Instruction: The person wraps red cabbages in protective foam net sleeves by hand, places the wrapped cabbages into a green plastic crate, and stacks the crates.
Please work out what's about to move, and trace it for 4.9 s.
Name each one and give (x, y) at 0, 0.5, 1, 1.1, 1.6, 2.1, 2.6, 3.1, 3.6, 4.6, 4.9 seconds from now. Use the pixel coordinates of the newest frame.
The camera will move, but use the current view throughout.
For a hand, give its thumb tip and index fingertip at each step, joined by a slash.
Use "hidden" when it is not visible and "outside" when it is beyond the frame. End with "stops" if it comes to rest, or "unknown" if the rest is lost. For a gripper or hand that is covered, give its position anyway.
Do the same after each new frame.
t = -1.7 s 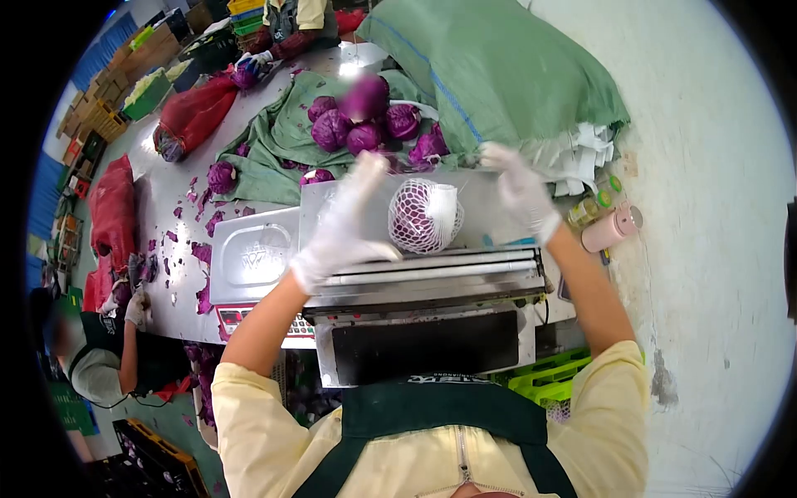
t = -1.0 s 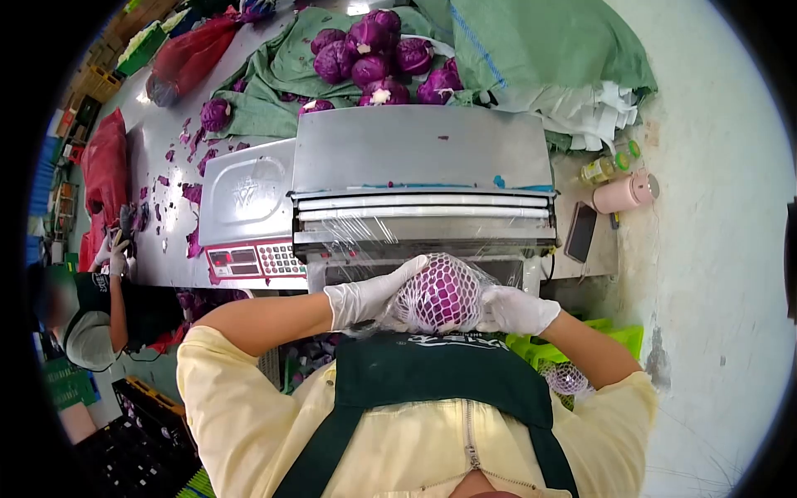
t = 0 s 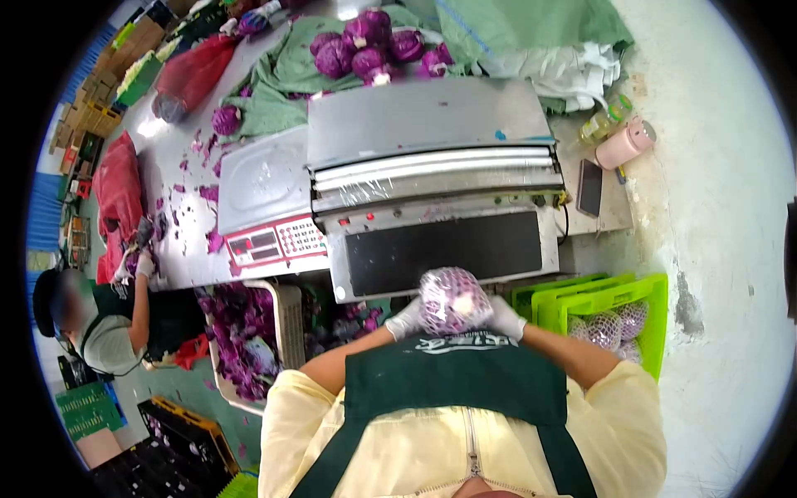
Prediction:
red cabbage in foam net: (452, 300) (419, 368) (600, 416) (608, 430) (590, 397) hidden hidden hidden hidden hidden hidden
small red cabbage: (225, 120) (225, 120) (225, 120) (225, 120) (225, 120) (225, 120) (225, 120) (225, 114) (252, 161) (256, 166) (251, 171)
clear cling film sheet: (452, 300) (421, 362) (591, 410) (602, 426) (587, 395) hidden hidden hidden hidden hidden hidden
left hand: (447, 310)/(452, 300) (432, 311)/(442, 307) (569, 339)/(573, 331) (571, 336)/(574, 334) (571, 346)/(571, 347) (447, 294)/(458, 287) (226, 120)/(197, 125) (221, 106)/(219, 120) (264, 171)/(237, 140) (224, 142)/(232, 144) (164, 196)/(169, 208)
right hand: (466, 311)/(464, 302) (420, 326)/(405, 307) (613, 422)/(602, 389) (620, 435)/(612, 416) (600, 406)/(596, 396) (582, 308)/(602, 289) (549, 249)/(562, 249) (546, 249)/(558, 248) (551, 199)/(567, 188) (553, 78)/(556, 71) (631, 100)/(627, 89)

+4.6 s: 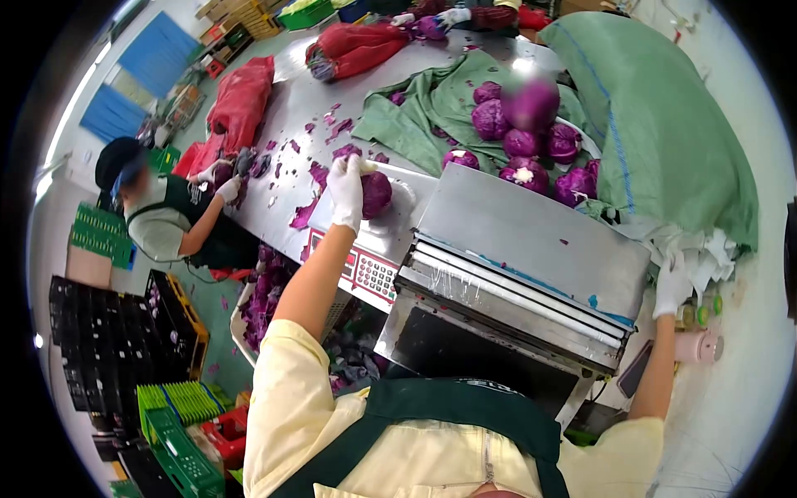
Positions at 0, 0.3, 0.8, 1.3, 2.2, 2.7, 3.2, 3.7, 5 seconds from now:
small red cabbage: (371, 194) (365, 196) (365, 196) (365, 196) (365, 196) (341, 239) (360, 330) (532, 337) (588, 279)
white foam net sleeve: hidden (691, 300) (510, 369) (438, 349) (374, 179) (358, 243) (367, 336) (525, 334) (589, 283)
left hand: (352, 157)/(358, 162) (274, 166)/(274, 178) (416, 319)/(409, 274) (369, 287)/(377, 278) (327, 176)/(325, 180) (319, 213)/(351, 221) (322, 272)/(350, 275) (514, 326)/(531, 302) (486, 296)/(506, 300)
right hand: (671, 259)/(677, 251) (714, 340)/(720, 324) (479, 314)/(484, 305) (398, 299)/(393, 304) (391, 165)/(405, 173) (364, 217)/(367, 219) (406, 313)/(407, 317) (576, 302)/(536, 293) (596, 345)/(602, 330)

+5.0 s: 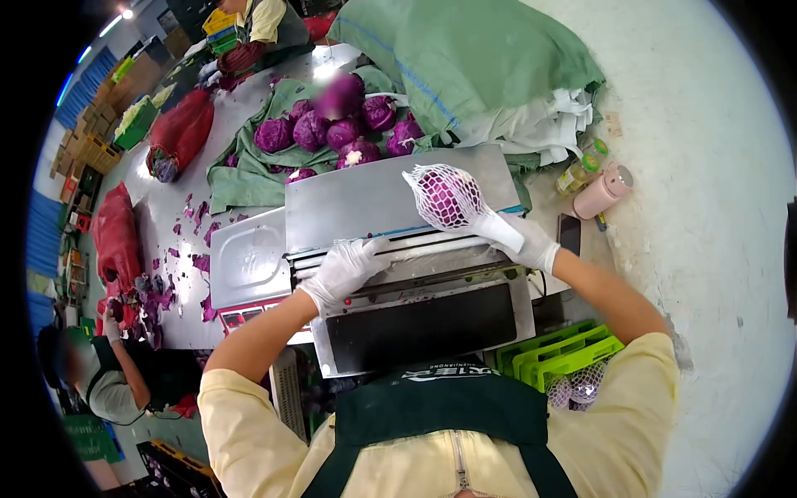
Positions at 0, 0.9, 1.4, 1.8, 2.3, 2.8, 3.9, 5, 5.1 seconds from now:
small red cabbage: (447, 198) (427, 234) (440, 331) (440, 347) (443, 374) (400, 418) (526, 455) hidden hidden
white foam net sleeve: (451, 200) (430, 231) (441, 330) (440, 347) (443, 374) (401, 417) (526, 455) hidden hidden
clear cling film sheet: (436, 259) (435, 230) (434, 320) (434, 348) (441, 375) (388, 420) (536, 465) hidden hidden
left hand: (367, 267)/(386, 259) (418, 200)/(422, 207) (399, 337)/(404, 327) (358, 344)/(364, 358) (433, 381)/(440, 372) (390, 382)/(399, 389) (525, 476)/(562, 441) (327, 366)/(370, 348) (243, 319)/(281, 300)
right hand: (495, 245)/(492, 229) (456, 226)/(442, 205) (480, 320)/(465, 337) (505, 324)/(503, 342) (468, 375)/(471, 374) (356, 383)/(366, 385) (544, 466)/(549, 437) (531, 346)/(532, 329) (522, 319)/(529, 304)

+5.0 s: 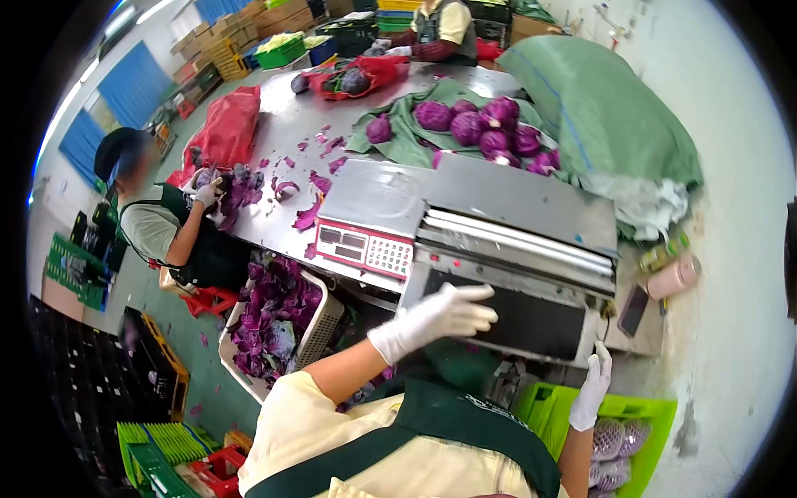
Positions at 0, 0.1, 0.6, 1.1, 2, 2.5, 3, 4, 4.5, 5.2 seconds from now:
large red cabbage: (432, 116) (432, 116) (432, 116) (432, 112) (374, 182) (371, 187) (371, 189) (364, 189) (388, 177) (391, 177)
left hand: (451, 280)/(484, 290) (382, 216)/(420, 223) (414, 104)/(400, 96) (436, 108)/(421, 105) (391, 194)/(356, 179) (373, 204)/(361, 183) (377, 180)/(376, 172) (376, 170)/(378, 168) (338, 159)/(338, 152) (381, 174)/(360, 167)
right hand: (593, 359)/(598, 347) (589, 340)/(597, 333) (594, 341)/(600, 350) (592, 342)/(597, 350) (541, 236)/(549, 224) (380, 205)/(397, 172) (381, 213)/(394, 168) (380, 211)/(390, 166) (440, 198)/(444, 172) (633, 215)/(632, 217)

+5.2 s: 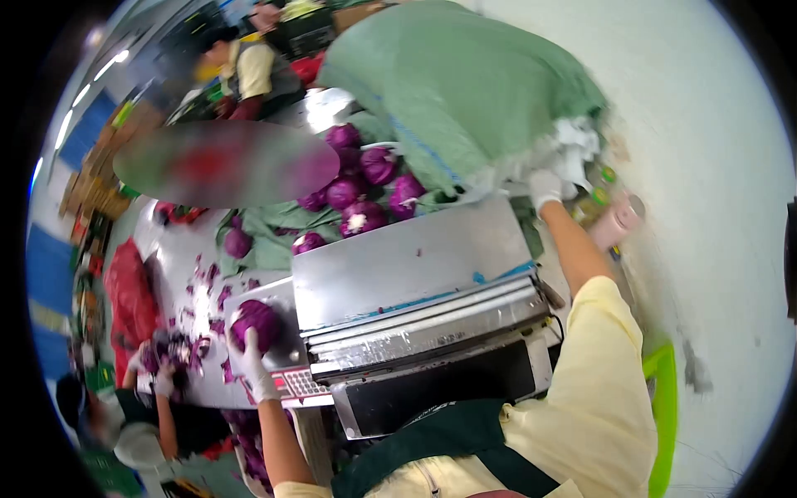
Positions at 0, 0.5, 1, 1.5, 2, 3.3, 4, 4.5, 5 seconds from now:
large red cabbage: (257, 326) (257, 327) (257, 327) (257, 327) (257, 327) (245, 415) (314, 385) (317, 338) (383, 262)
white foam net sleeve: hidden (539, 226) (372, 453) (290, 469) (213, 367) (216, 430) (302, 411) (297, 362) (373, 275)
left hand: (247, 329)/(229, 326) (244, 350)/(224, 350) (343, 378)/(332, 364) (285, 391)/(284, 392) (220, 351)/(220, 350) (261, 409)/(263, 379) (291, 356)/(302, 328) (264, 335)/(287, 304) (358, 231)/(373, 220)
right hand: (536, 181)/(536, 184) (545, 204)/(545, 202) (374, 379)/(376, 383) (314, 385)/(312, 383) (252, 337)/(272, 327) (262, 409)/(261, 396) (406, 356)/(374, 368) (394, 326)/(365, 330) (408, 232)/(395, 207)

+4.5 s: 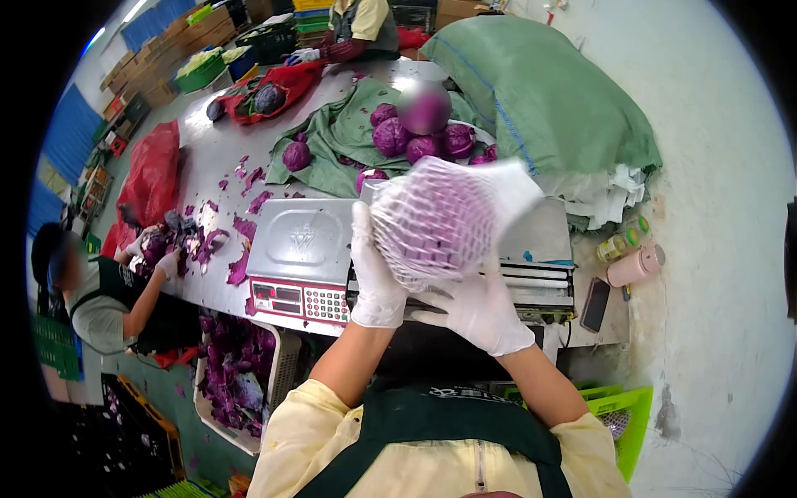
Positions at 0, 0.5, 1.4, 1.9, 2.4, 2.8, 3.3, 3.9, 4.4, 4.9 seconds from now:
large red cabbage: (433, 224) (483, 199) (479, 216) (479, 216) (461, 217) (474, 297) (469, 355) (446, 393) (436, 396) (385, 412)
white foam net sleeve: (442, 220) (486, 199) (483, 217) (483, 217) (461, 217) (474, 296) (469, 356) (446, 394) (435, 397) (382, 413)
clear cling film sheet: hidden hidden (475, 268) (470, 281) (462, 229) (470, 291) (455, 353) (441, 396) (431, 400) (373, 410)
left hand: (372, 207)/(403, 192) (460, 171)/(468, 171) (418, 222)/(429, 200) (409, 274)/(420, 272) (442, 241)/(453, 177) (461, 250)/(487, 292) (417, 376)/(417, 371) (382, 390)/(389, 393) (406, 408)/(445, 389) (345, 382)/(341, 384)
right hand: (482, 250)/(446, 250) (507, 186)/(495, 166) (542, 232)/(541, 209) (535, 286)/(536, 284) (501, 197)/(484, 173) (518, 314)/(487, 286) (512, 366)/(494, 365) (511, 382)/(508, 398) (448, 384)/(436, 378) (390, 375)/(385, 372)

